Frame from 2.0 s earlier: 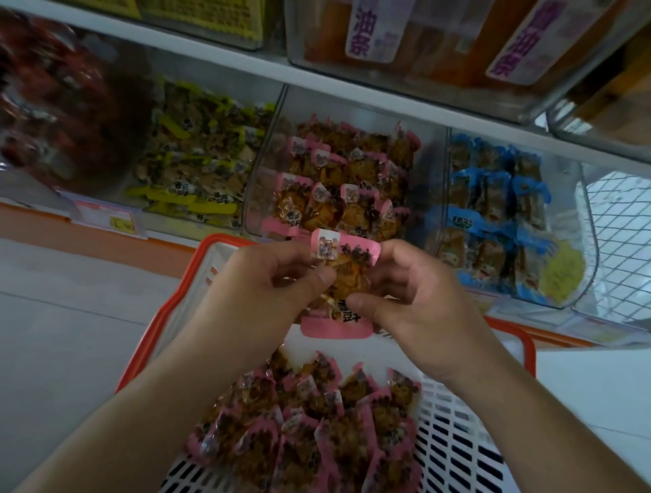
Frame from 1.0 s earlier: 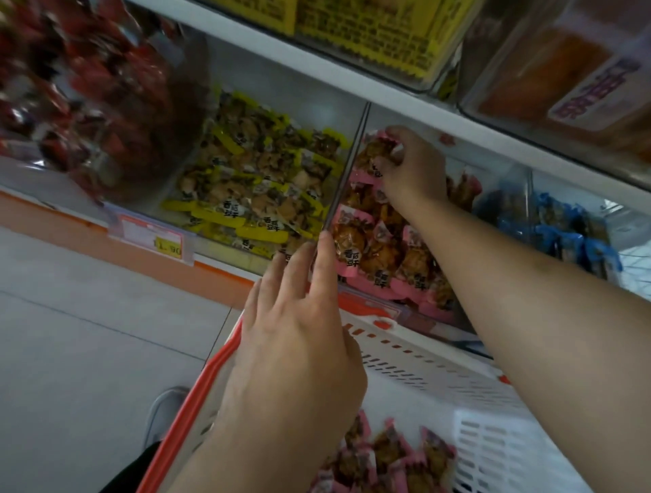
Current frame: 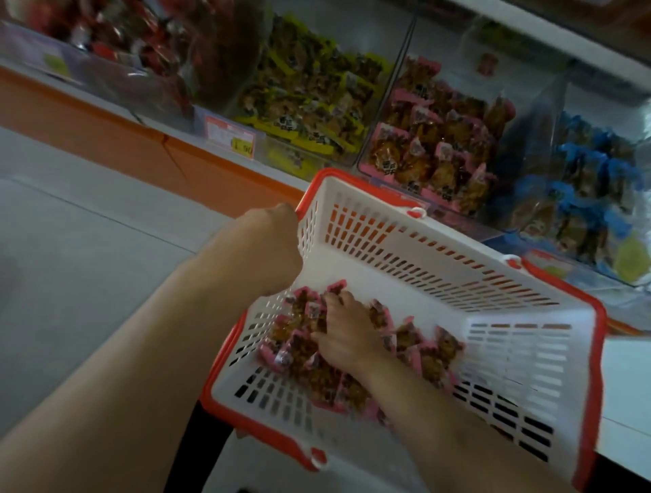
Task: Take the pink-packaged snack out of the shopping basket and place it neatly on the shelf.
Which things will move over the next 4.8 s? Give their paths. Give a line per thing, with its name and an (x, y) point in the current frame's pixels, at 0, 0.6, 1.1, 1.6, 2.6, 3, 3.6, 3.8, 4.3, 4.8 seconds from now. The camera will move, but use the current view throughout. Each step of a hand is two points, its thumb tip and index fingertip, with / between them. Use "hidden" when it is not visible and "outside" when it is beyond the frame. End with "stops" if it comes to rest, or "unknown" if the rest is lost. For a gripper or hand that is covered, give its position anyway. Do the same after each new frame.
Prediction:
pink snack packet: (334, 297) (396, 275) (452, 214) (442, 206) (453, 176) (450, 84) stops
pink snack packet: hidden hidden (344, 296) (344, 296) (344, 296) (344, 296) (344, 296) (344, 296) (336, 304) (368, 283)
left hand: (277, 251)/(286, 236) (406, 218)/(396, 223) (459, 201)/(452, 213) (442, 185)/(445, 192) (420, 154)/(419, 157) (393, 189)/(382, 112) (393, 196)/(382, 112) (376, 183)/(371, 127) (285, 240)/(291, 220) (332, 185)/(339, 158)
right hand: (313, 329)/(325, 293) (398, 271)/(402, 258) (450, 232)/(452, 212) (467, 238)/(463, 211) (451, 197)/(477, 139) (448, 93)/(468, 73) (451, 98)/(462, 65) (463, 115)/(469, 84) (347, 330)/(331, 275) (368, 272)/(377, 256)

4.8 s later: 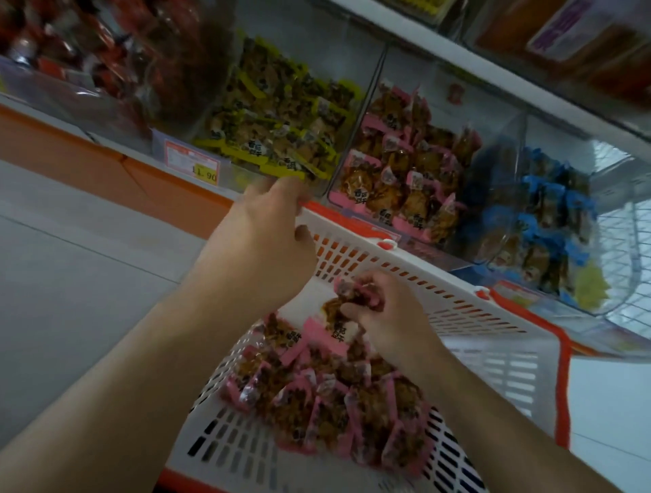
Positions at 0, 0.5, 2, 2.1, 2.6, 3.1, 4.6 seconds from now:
pink snack packet: (341, 317) (425, 280) (442, 134) stops
pink snack packet: (383, 363) (383, 363) (383, 363) (383, 363) (372, 361) (361, 359) (463, 155)
left hand: (301, 221)/(309, 192) (432, 313)/(455, 222) (470, 154)/(460, 111) (466, 157)/(459, 110) (336, 280)/(344, 218) (319, 290)/(297, 251) (473, 168)/(474, 137)
right hand: (342, 305)/(350, 289) (430, 258)/(443, 256) (481, 275)/(506, 248) (483, 276)/(507, 250) (435, 312)/(440, 307) (359, 385)/(357, 381) (480, 293)/(504, 258)

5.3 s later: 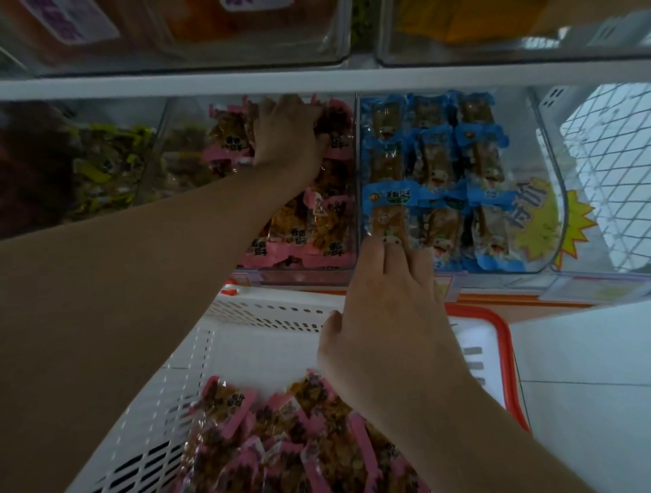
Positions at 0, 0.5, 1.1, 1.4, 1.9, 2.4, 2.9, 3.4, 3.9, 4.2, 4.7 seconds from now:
pink snack packet: hidden hidden hidden (393, 406) (235, 394) (214, 321) (205, 221) (209, 181) (214, 179) stops
pink snack packet: (224, 405) (224, 405) (224, 405) (224, 405) (224, 405) (224, 405) (224, 405) (224, 405) (224, 405) (217, 404) (208, 373)
left hand: (325, 128)/(317, 107) (298, 172)/(301, 144) (132, 438)/(125, 381) (143, 405)/(120, 360) (229, 368)/(241, 349) (204, 317)/(191, 281) (132, 316)/(95, 261) (147, 320)/(75, 262) (97, 341)/(102, 300) (100, 351)/(100, 326) (73, 330)/(78, 290)
right hand: (332, 313)/(363, 251) (334, 317)/(361, 253) (384, 424)/(372, 376) (396, 424)/(387, 384) (236, 402)/(211, 350) (224, 334)/(207, 285) (207, 234)/(207, 182) (215, 185)/(212, 153) (189, 308)/(175, 296) (207, 418)/(222, 383) (182, 398)/(189, 384)

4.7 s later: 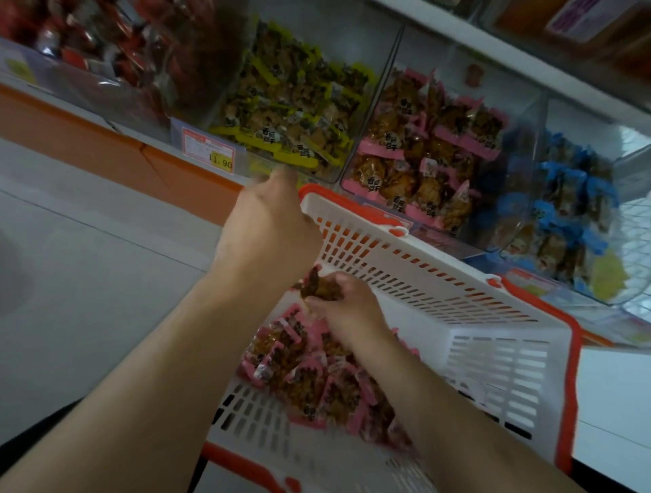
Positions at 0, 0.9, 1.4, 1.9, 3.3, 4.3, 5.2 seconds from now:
pink snack packet: (319, 289) (447, 159) (420, 141) stops
pink snack packet: hidden hidden hidden hidden (425, 320) (468, 150) (457, 155)
left hand: (291, 213)/(294, 181) (392, 240)/(388, 170) (382, 248)/(385, 169) (316, 231)/(317, 175) (423, 296)/(427, 283) (468, 163)/(485, 128) (312, 283)/(317, 225)
right hand: (306, 299)/(311, 291) (455, 162)/(472, 130) (424, 145)/(442, 122) (396, 282)/(385, 270) (450, 273)/(452, 269) (506, 276)/(538, 246) (426, 341)/(419, 322)

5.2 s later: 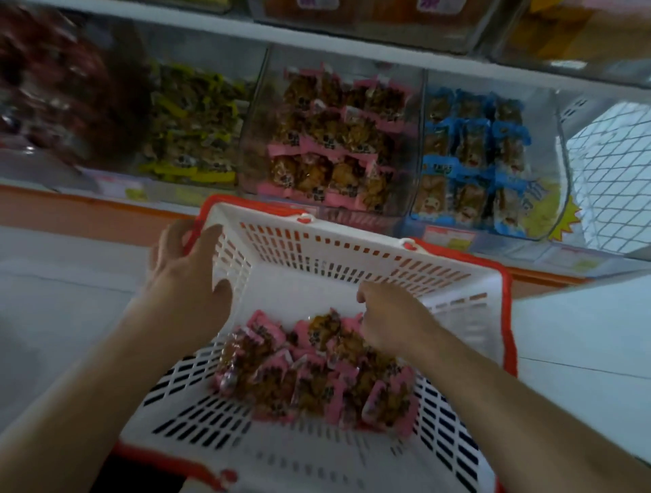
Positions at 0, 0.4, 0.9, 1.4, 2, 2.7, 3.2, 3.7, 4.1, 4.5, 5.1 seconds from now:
pink snack packet: (351, 346) (343, 344) (322, 289) (315, 230) (332, 227) (335, 195) (378, 140) stops
pink snack packet: (321, 329) (321, 329) (321, 329) (321, 329) (321, 329) (321, 329) (321, 329) (321, 329) (321, 329) (307, 335) (300, 329)
left hand: (224, 284)/(219, 231) (228, 284)/(210, 246) (296, 263)/(295, 231) (318, 235)/(328, 234) (295, 210)/(294, 199) (331, 198)/(340, 154) (387, 135)/(390, 110) (374, 139)/(382, 118) (209, 281)/(194, 219) (220, 286)/(198, 252) (228, 246)/(227, 215)
right hand: (365, 317)/(360, 301) (358, 334)/(353, 335) (335, 253)/(339, 257) (367, 199)/(353, 204) (329, 256)/(326, 251) (403, 225)/(415, 196) (406, 243)/(424, 206) (428, 238)/(426, 209) (342, 338)/(341, 322) (312, 339)/(322, 323) (302, 331)/(303, 315)

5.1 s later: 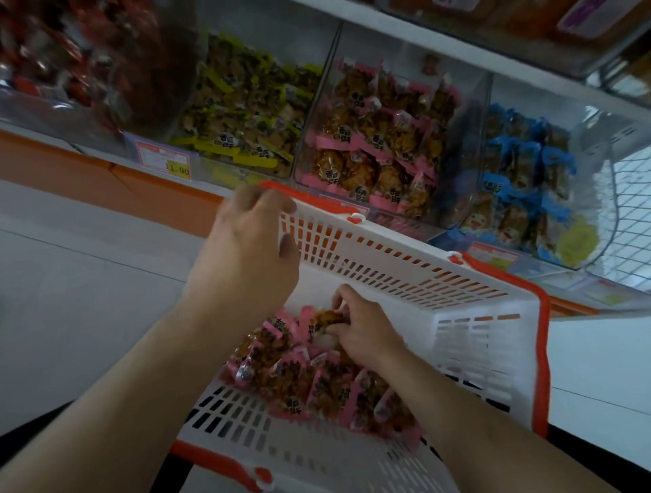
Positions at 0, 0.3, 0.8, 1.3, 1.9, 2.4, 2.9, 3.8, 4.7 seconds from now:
pink snack packet: (324, 326) (354, 272) (354, 154) (330, 161) stops
pink snack packet: (284, 326) (284, 326) (284, 326) (284, 326) (275, 314) (277, 303) (370, 258) (361, 170) (353, 169)
left hand: (289, 235)/(290, 203) (339, 274)/(343, 273) (281, 212)/(263, 186) (277, 231)/(254, 213) (222, 256)/(230, 251) (230, 240)/(233, 223) (362, 255)/(358, 242) (332, 235)/(322, 162) (237, 239)/(241, 229)
right hand: (329, 329)/(333, 314) (357, 264)/(371, 222) (361, 138)/(387, 125) (325, 151)/(356, 137) (277, 317)/(278, 324) (277, 292)/(282, 289) (380, 243)/(382, 235) (365, 165)/(379, 171) (282, 330)/(290, 326)

